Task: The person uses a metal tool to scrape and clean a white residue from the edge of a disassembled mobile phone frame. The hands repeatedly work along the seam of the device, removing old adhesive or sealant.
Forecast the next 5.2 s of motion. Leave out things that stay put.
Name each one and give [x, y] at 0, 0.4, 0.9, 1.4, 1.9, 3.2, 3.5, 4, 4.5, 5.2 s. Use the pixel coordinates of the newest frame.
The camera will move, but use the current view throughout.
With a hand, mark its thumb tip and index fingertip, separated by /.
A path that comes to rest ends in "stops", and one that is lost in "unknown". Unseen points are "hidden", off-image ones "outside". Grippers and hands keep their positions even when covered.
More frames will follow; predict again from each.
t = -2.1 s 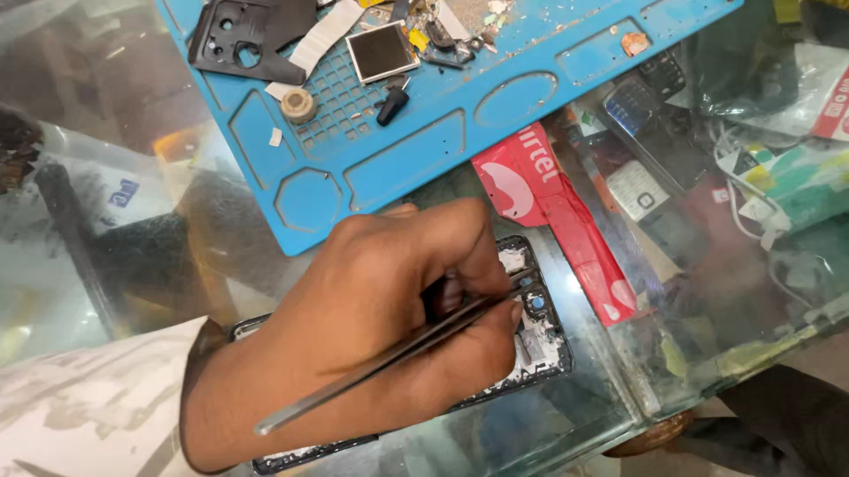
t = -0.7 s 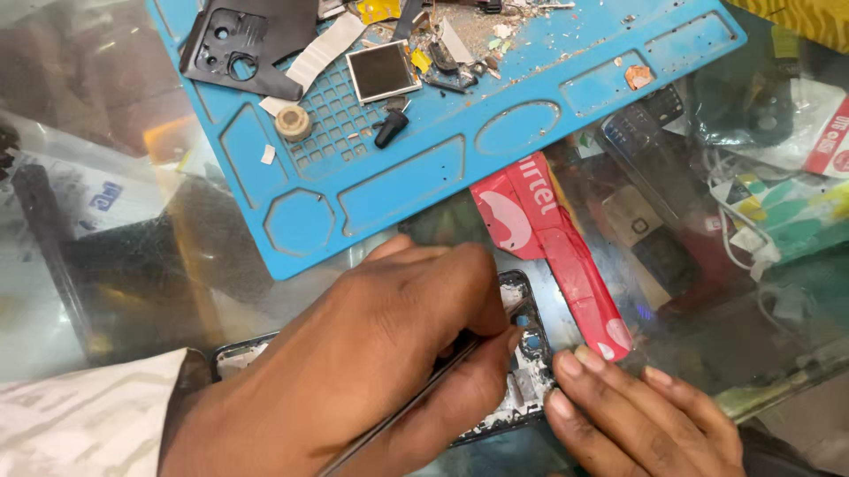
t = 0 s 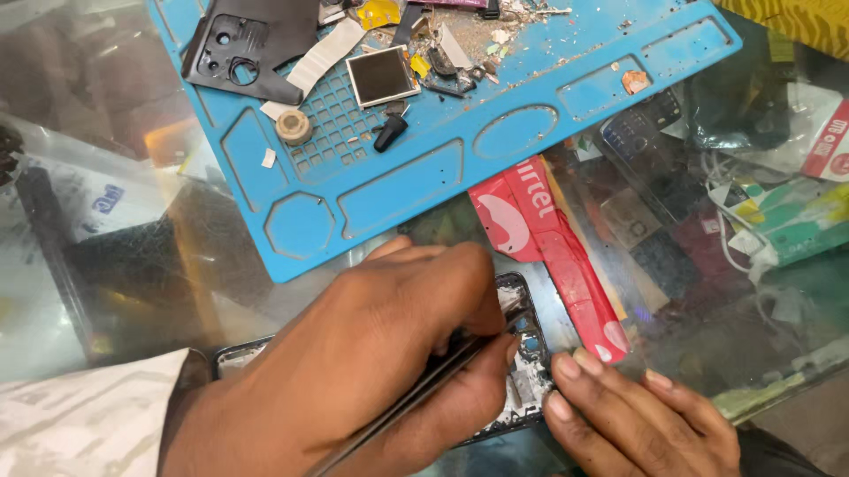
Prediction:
metal tweezers: [418, 395] [421, 426] [424, 460] [447, 409] [433, 405] [436, 421] [436, 411] [442, 411] [433, 410] [442, 412]
left hand: [501, 373]/[475, 349] [496, 393]/[489, 357] [505, 369]/[495, 334] [506, 386]/[493, 355] [507, 398]/[480, 365] [512, 385]/[494, 349] [515, 391]/[488, 358] [513, 384]/[486, 352] [504, 377]/[487, 349] [507, 392]/[481, 361]
right hand: [584, 433]/[563, 403] [579, 434]/[556, 412] [564, 437]/[554, 404] [571, 433]/[553, 412] [553, 440]/[549, 414] [540, 429]/[569, 420] [529, 429]/[559, 418] [536, 428]/[567, 413] [545, 423]/[570, 425] [544, 422]/[572, 419]

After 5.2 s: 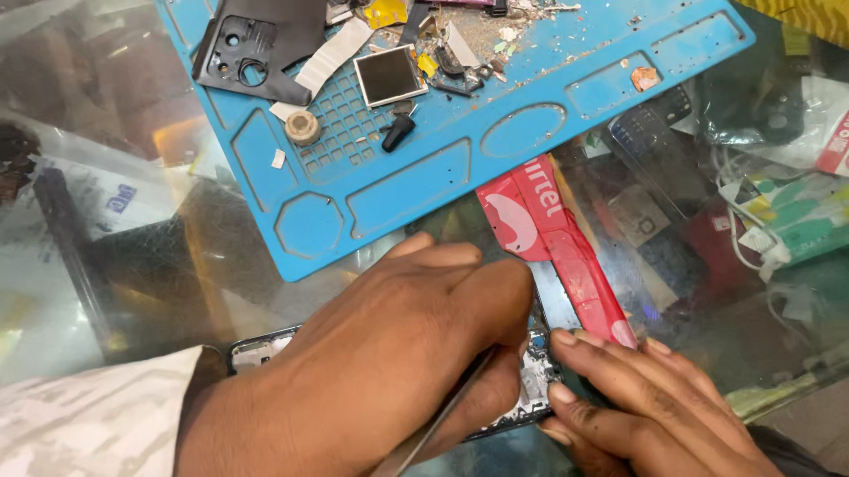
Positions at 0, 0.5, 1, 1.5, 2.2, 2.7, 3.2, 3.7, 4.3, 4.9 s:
metal tweezers: [448, 404] [447, 402] [448, 402] [452, 406] [458, 406] [454, 400] [457, 404] [453, 407] [466, 397] [474, 402]
left hand: [513, 384]/[487, 353] [521, 389]/[491, 360] [517, 387]/[490, 357] [528, 391]/[508, 361] [514, 384]/[503, 357] [516, 379]/[495, 355] [515, 386]/[500, 353] [515, 379]/[494, 361] [505, 382]/[497, 351] [518, 369]/[510, 342]
right hand: [552, 416]/[581, 413] [550, 419]/[577, 415] [550, 424]/[578, 410] [551, 430]/[576, 407] [558, 430]/[579, 407] [561, 429]/[577, 408] [561, 429]/[577, 407] [558, 428]/[579, 413] [553, 435]/[579, 407] [556, 443]/[573, 416]

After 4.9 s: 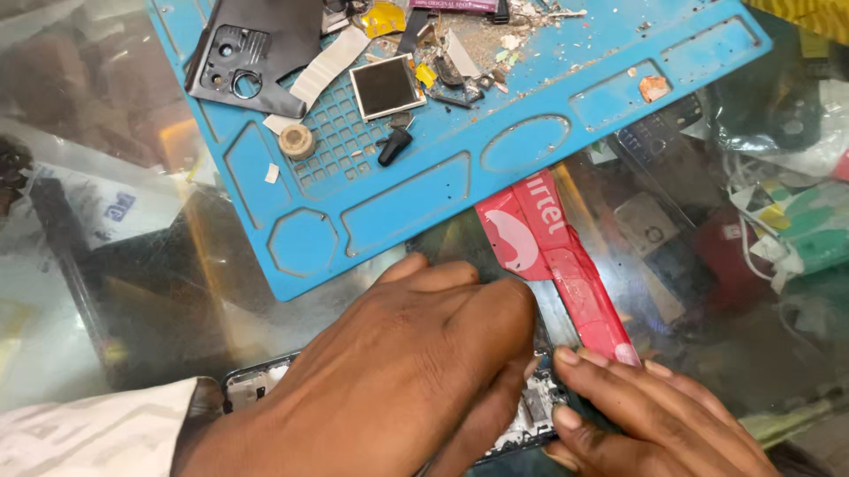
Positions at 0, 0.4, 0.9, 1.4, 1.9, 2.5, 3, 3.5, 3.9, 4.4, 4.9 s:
metal tweezers: [464, 424] [442, 422] [423, 420] [445, 413] hidden hidden hidden hidden [476, 419] hidden hidden
left hand: [511, 388]/[501, 362] [510, 391]/[500, 356] [503, 405]/[501, 353] [505, 408]/[495, 365] [504, 412]/[495, 377] [494, 413]/[489, 375] [517, 410]/[511, 364] [516, 403]/[508, 353] [504, 400]/[495, 369] [516, 413]/[516, 366] [520, 408]/[522, 351]
right hand: [556, 453]/[573, 426] [561, 433]/[583, 423] [554, 434]/[574, 423] [558, 470]/[567, 435] [555, 456]/[575, 441] [553, 446]/[574, 440] [554, 443]/[568, 425] [562, 449]/[561, 425] [556, 447]/[573, 432] stops

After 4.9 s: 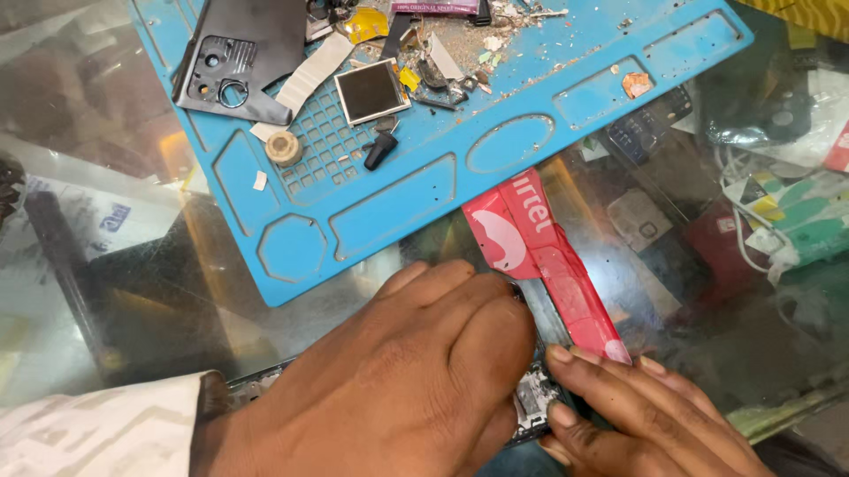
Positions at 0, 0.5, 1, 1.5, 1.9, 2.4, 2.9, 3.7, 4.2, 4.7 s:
metal tweezers: hidden hidden [445, 404] [456, 410] [464, 414] hidden hidden [462, 404] [440, 437] outside
disassembled phone frame: [395, 394] [398, 392] [392, 396] [395, 401] [393, 398] [396, 398] [393, 395] [389, 395] [388, 399] [394, 421]
left hand: [512, 408]/[510, 351] [487, 409]/[488, 365] [506, 398]/[507, 333] [502, 412]/[496, 360] [503, 407]/[492, 360] [515, 406]/[523, 359] [503, 414]/[504, 363] [510, 403]/[507, 347] [509, 408]/[510, 369] [526, 436]/[514, 386]
right hand: [552, 444]/[570, 433] [556, 444]/[569, 423] [554, 453]/[557, 430] [554, 438]/[565, 398] [545, 446]/[564, 441] [551, 441]/[574, 439] [546, 440]/[569, 439] [546, 443]/[556, 432] [542, 447]/[554, 431] [556, 439]/[581, 426]

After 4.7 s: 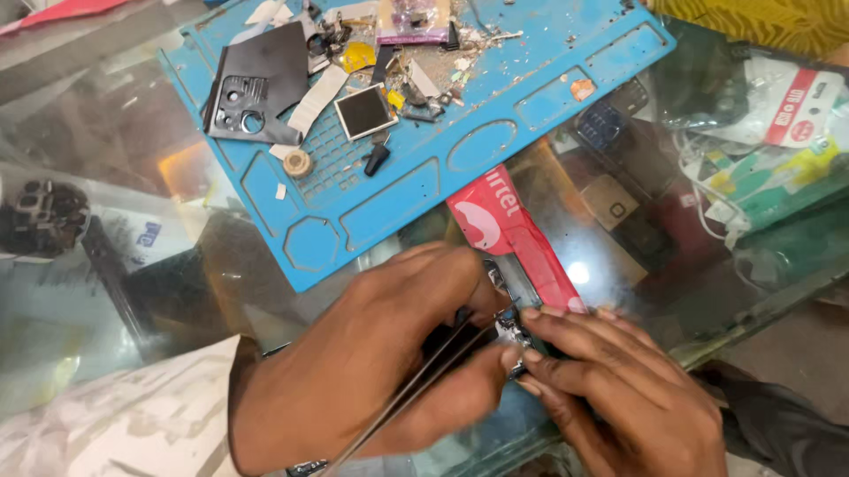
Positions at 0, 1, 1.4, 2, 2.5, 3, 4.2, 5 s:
metal tweezers: [414, 388] [397, 344] [385, 342] [384, 342] [389, 339] [399, 342] [380, 340] [406, 343]
disassembled phone frame: [401, 374] [408, 365] [405, 362] [403, 361] [404, 361] [407, 359] [411, 359] [414, 360]
left hand: [495, 355]/[483, 318] [449, 340]/[430, 310] [439, 342]/[431, 316] [447, 338]/[427, 321] [439, 334]/[427, 311] [441, 343]/[430, 312] [443, 329]/[431, 299] [451, 331]/[443, 302]
right hand: [531, 378]/[549, 365] [513, 397]/[529, 324] [516, 392]/[521, 301] [515, 384]/[521, 299] [518, 378]/[520, 296] [520, 372]/[523, 289] [520, 367]/[525, 280] [527, 366]/[528, 286]

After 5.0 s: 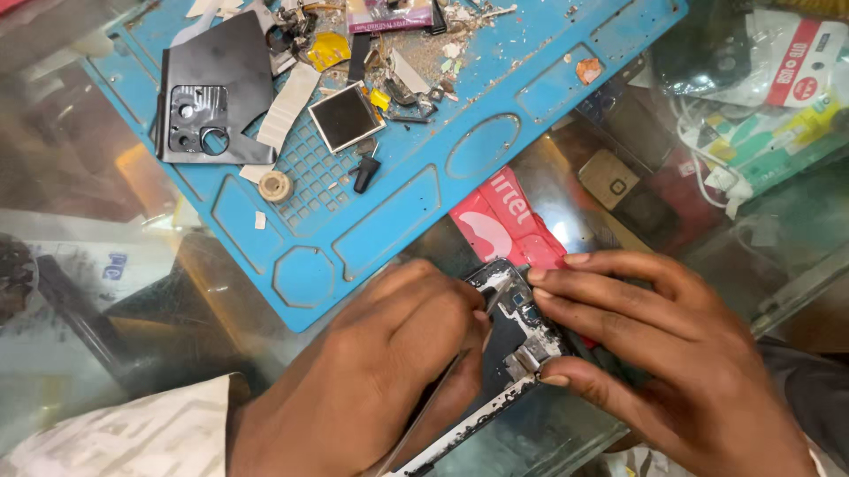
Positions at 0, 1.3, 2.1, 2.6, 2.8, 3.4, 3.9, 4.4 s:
metal tweezers: [435, 391] [436, 385] [426, 374] [438, 395] [419, 366] [422, 350] [435, 334] [446, 362]
disassembled phone frame: [435, 387] [436, 383] [437, 380] [437, 379] [438, 379] [437, 380] [452, 374] [484, 356]
left hand: [480, 368]/[470, 342] [481, 350]/[480, 327] [479, 348]/[470, 329] [480, 375]/[474, 338] [480, 341]/[470, 309] [472, 298]/[455, 270] [484, 324]/[473, 285] [491, 376]/[482, 329]
right hand: [554, 378]/[548, 297] [551, 375]/[547, 293] [550, 375]/[545, 292] [551, 374]/[548, 292] [550, 375]/[548, 294] [548, 381]/[543, 298] [547, 374]/[557, 284] [564, 329]/[542, 270]

